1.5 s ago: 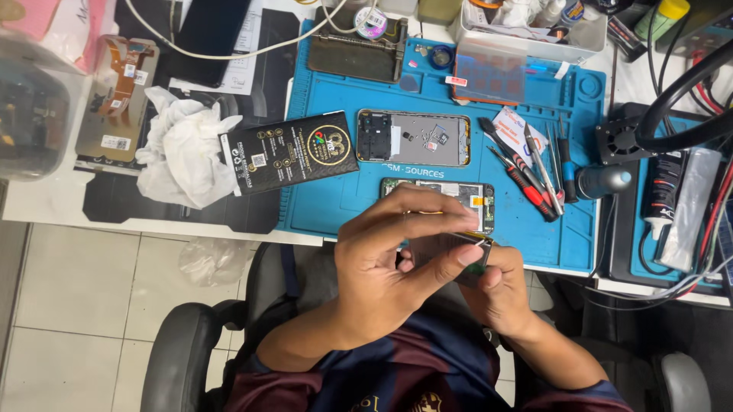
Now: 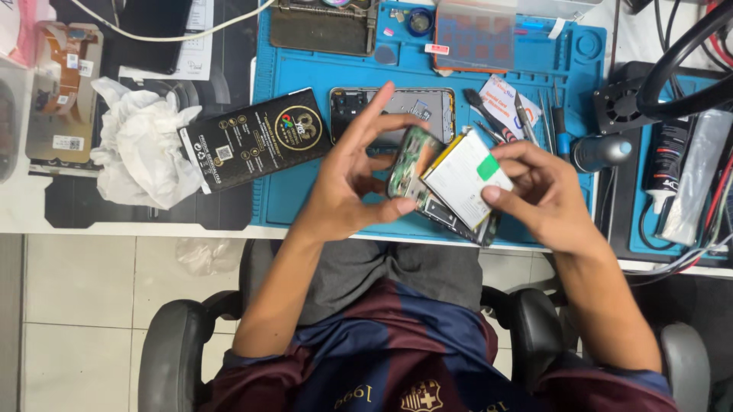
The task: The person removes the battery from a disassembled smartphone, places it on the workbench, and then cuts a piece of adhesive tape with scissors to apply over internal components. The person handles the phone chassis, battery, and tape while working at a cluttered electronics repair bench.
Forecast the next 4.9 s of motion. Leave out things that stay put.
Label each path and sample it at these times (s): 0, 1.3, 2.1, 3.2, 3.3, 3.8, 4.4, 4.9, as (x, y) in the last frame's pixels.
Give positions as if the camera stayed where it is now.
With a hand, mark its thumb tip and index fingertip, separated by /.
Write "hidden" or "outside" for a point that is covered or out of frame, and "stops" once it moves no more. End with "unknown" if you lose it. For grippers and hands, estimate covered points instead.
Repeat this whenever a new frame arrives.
opened smartphone chassis: (441, 189) (472, 178) (488, 178) (492, 221) (493, 235) (445, 247) (370, 286) (446, 272)
silver phone battery with green tab: (467, 180) (485, 226) (492, 222) (488, 248) (491, 259) (447, 263) (375, 297) (445, 296)
long dark pack in clear plastic wrap: (699, 177) (699, 177) (699, 177) (725, 186) (726, 175) hidden hidden (581, 305)
left hand: (411, 201)/(382, 90) (444, 217)/(422, 132) (453, 208)/(451, 148) (484, 241)/(477, 186) (488, 256)/(479, 198) (437, 256)/(442, 208) (374, 299)/(366, 226) (478, 341)/(446, 255)
right hand: (487, 190)/(487, 159) (479, 250)/(533, 220) (509, 237)/(535, 221) (709, 212)/outside (698, 213)/outside unknown

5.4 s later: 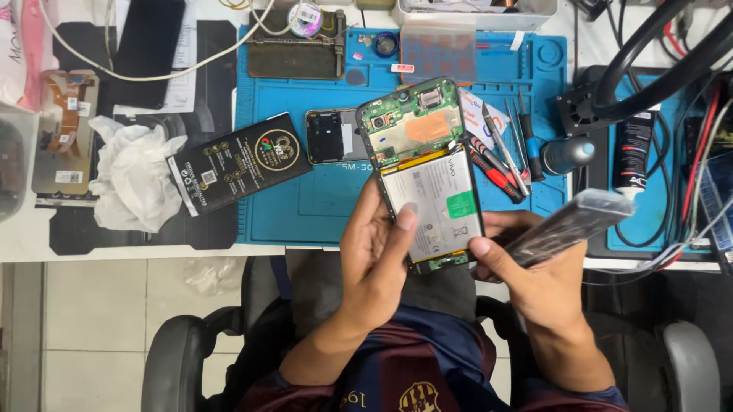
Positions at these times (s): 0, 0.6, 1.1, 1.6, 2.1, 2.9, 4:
opened smartphone chassis: (423, 175) (438, 159) (435, 180) (445, 190) (423, 170) (449, 123) (439, 143)
silver phone battery with green tab: (431, 206) (446, 193) (436, 215) (441, 221) (427, 199) (442, 157) (430, 183)
long dark pack in clear plastic wrap: (561, 231) (561, 198) (539, 219) (567, 176) (533, 179) (533, 181) (520, 221)
left hand: (413, 213)/(406, 157) (420, 197)/(413, 146) (395, 195)/(412, 182) (404, 199)/(415, 199) (399, 195)/(388, 145) (414, 214)/(395, 154) (385, 228)/(383, 186)
right hand: (475, 243)/(481, 222) (488, 224)/(493, 209) (471, 231)/(482, 220) (475, 202)/(489, 185) (462, 211)/(478, 170) (462, 187)/(488, 144) (450, 209)/(481, 164)

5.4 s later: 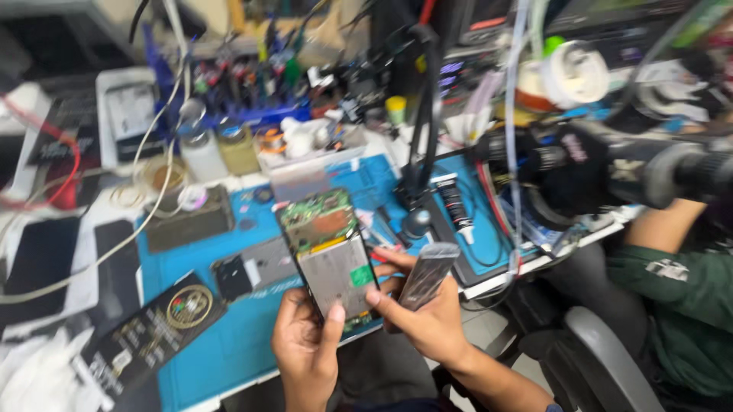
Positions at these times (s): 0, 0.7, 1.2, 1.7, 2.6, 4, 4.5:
opened smartphone chassis: (332, 263) (353, 295) (302, 293) (271, 285) (286, 290) (295, 296) (286, 293)
silver phone battery with green tab: (339, 282) (361, 312) (311, 312) (282, 303) (287, 310) (299, 314) (277, 317)
long dark pack in clear plastic wrap: (421, 283) (498, 249) (485, 231) (472, 214) stops
left hand: (340, 303)/(324, 282) (394, 321)/(343, 269) (335, 309)/(299, 272) (295, 292)/(256, 268) (302, 293)/(255, 274) (278, 312)/(270, 287) (290, 290)/(256, 260)
right hand: (373, 297)/(378, 248) (501, 266)/(505, 236) (489, 226)/(483, 201) (324, 319)/(316, 274) (316, 279)/(314, 264) (321, 289)/(323, 274) (320, 292)/(316, 275)

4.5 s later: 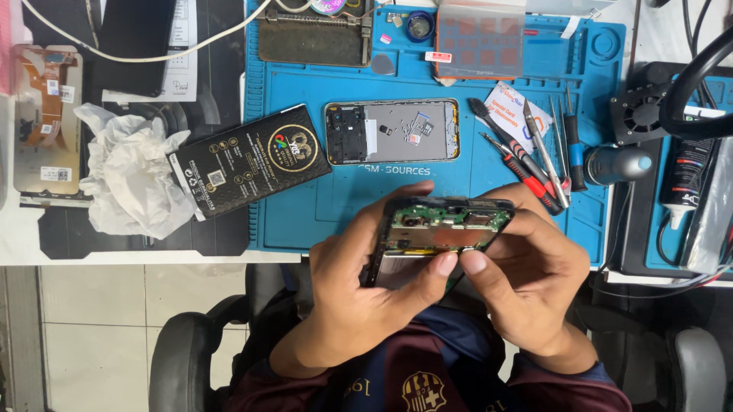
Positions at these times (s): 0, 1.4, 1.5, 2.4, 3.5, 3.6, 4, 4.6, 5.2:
opened smartphone chassis: (435, 243) (431, 245) (433, 243) (426, 241) (428, 229) (427, 224) (431, 225) (420, 231) (428, 226)
silver phone battery with green tab: (415, 270) (416, 271) (416, 270) (411, 268) (425, 259) (424, 256) (426, 254) (416, 258) (440, 241)
left hand: (451, 254)/(421, 191) (456, 249)/(423, 189) (456, 249)/(422, 191) (452, 249)/(416, 213) (434, 225)/(409, 179) (434, 220)/(407, 173) (442, 229)/(406, 185) (431, 227)/(402, 175) (418, 225)/(393, 194)
right hand: (474, 255)/(475, 227) (470, 251)/(473, 219) (471, 251)/(476, 220) (460, 240)/(467, 213) (460, 211)/(462, 194) (457, 208)/(459, 187) (468, 216)/(477, 205) (455, 218)/(450, 210) (430, 274)/(465, 202)

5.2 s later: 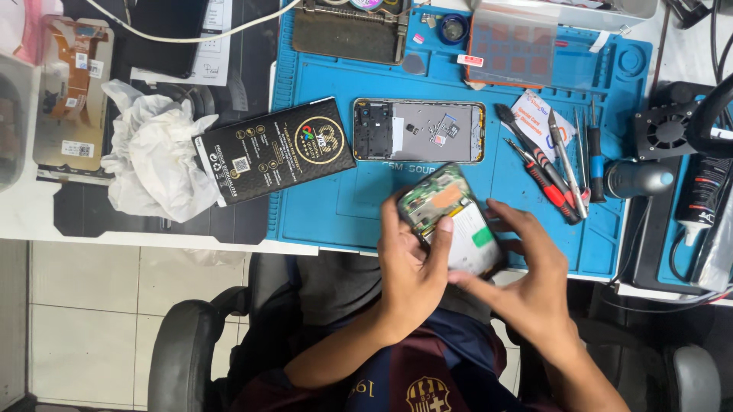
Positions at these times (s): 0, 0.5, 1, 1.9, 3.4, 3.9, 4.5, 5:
opened smartphone chassis: (451, 227) (469, 212) (464, 217) stops
silver phone battery with green tab: (465, 241) (484, 216) stops
tiny black phone component: (412, 128) (412, 128) (425, 125) (529, 241) (455, 240) (474, 225) (487, 240) (508, 299)
thin white-tipped swab: hidden hidden hidden hidden hidden hidden outside (566, 325)
left hand: (446, 224)/(422, 192) (402, 137)/(400, 122) (417, 128)/(418, 117) (517, 242)/(516, 220) (450, 248)/(454, 231) (468, 235)/(472, 216) (482, 252)/(485, 234) (498, 310)/(501, 290)
right hand: (452, 274)/(494, 205) (482, 252)/(514, 182) (488, 253)/(502, 181) (516, 245)/(542, 226) unknown

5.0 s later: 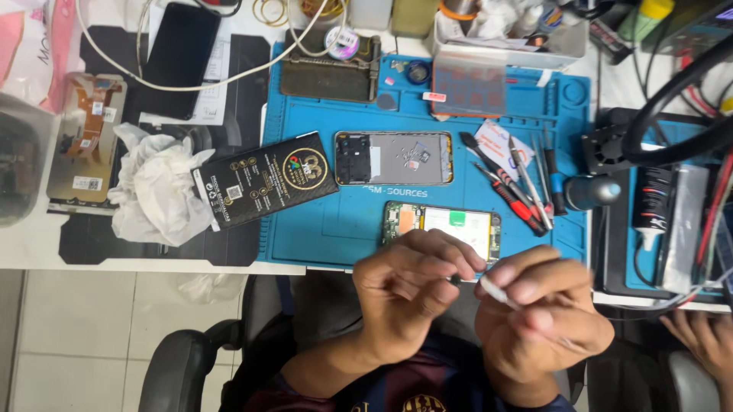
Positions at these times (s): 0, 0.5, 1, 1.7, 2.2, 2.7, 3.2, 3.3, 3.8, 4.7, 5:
tiny black phone component: (456, 279) (461, 256) (462, 241) (462, 244) (458, 244) (454, 243) (458, 243) (457, 240) (454, 238) (461, 245) (460, 243)
thin white-tipped swab: (510, 301) (493, 285) (495, 268) (491, 264) (488, 267) (477, 270) (484, 263) (486, 261) (473, 264) (491, 269) (486, 268)
left hand: (449, 290)/(450, 271) (457, 269)/(458, 252) (455, 253)/(456, 235) (456, 255)/(455, 237) (451, 255)/(453, 241) (450, 255)/(451, 243) (452, 252)/(451, 240) (451, 250)/(451, 238) (450, 249)/(451, 238) (453, 255)/(454, 241) (454, 254)/(455, 244)
right hand: (521, 322)/(528, 307) (500, 300)/(525, 289) (485, 284)/(517, 268) (518, 262)/(523, 259) (500, 275)/(523, 270) (460, 283)/(500, 275) (507, 261)/(519, 263) (512, 261)/(521, 262) (475, 262)/(501, 273) (507, 269)/(524, 271) (485, 278)/(515, 275)

